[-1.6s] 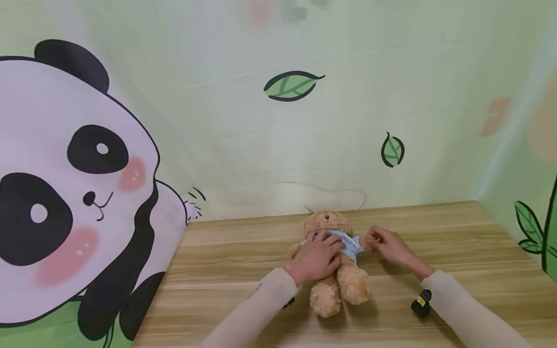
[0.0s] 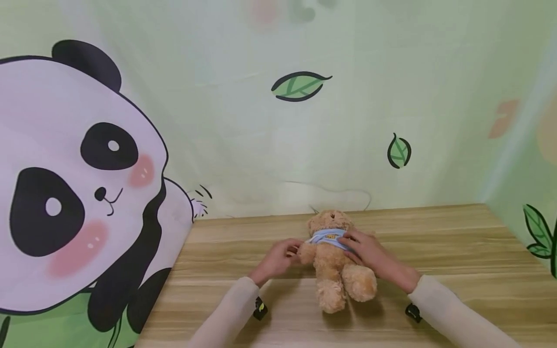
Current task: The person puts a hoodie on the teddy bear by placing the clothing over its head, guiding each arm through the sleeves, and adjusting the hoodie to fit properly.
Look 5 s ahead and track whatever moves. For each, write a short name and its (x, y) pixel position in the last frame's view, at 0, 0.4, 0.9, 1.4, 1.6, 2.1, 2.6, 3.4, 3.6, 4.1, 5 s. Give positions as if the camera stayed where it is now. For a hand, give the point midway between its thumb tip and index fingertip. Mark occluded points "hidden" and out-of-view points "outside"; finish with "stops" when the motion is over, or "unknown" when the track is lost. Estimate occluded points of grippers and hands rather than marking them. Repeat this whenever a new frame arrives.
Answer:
left hand: (299, 245) (310, 248) (313, 244) (315, 245) (314, 247) (313, 247) stops

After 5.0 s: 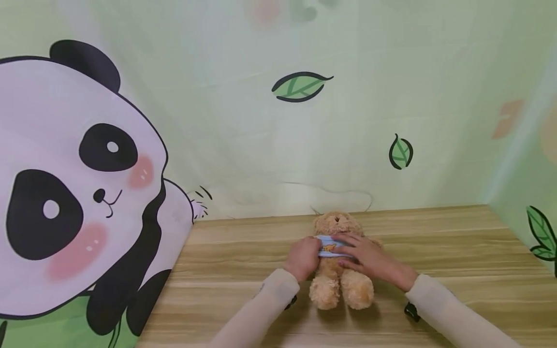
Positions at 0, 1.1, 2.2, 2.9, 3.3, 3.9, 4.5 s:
left hand: (311, 246) (296, 244) (304, 243) stops
right hand: (329, 252) (326, 246) (322, 243) stops

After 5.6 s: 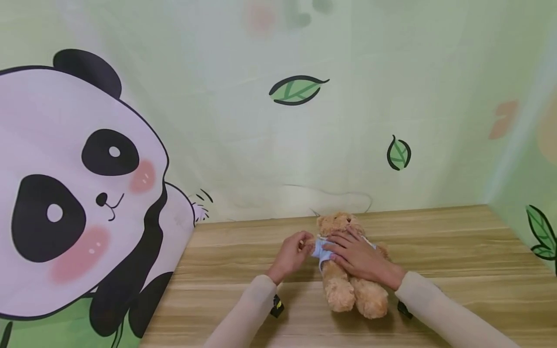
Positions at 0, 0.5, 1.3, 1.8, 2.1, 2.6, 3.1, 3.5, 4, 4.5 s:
small light blue hoodie: (324, 249) (324, 250) (342, 248) (339, 248) stops
left hand: (307, 237) (302, 239) (302, 241) (295, 243) (295, 244) (299, 244) (295, 244) (302, 242) (314, 253) (305, 246)
right hand: (321, 245) (323, 245) (365, 239) (372, 238) (368, 241) (359, 243) (367, 242) (356, 242) (350, 250) (354, 248)

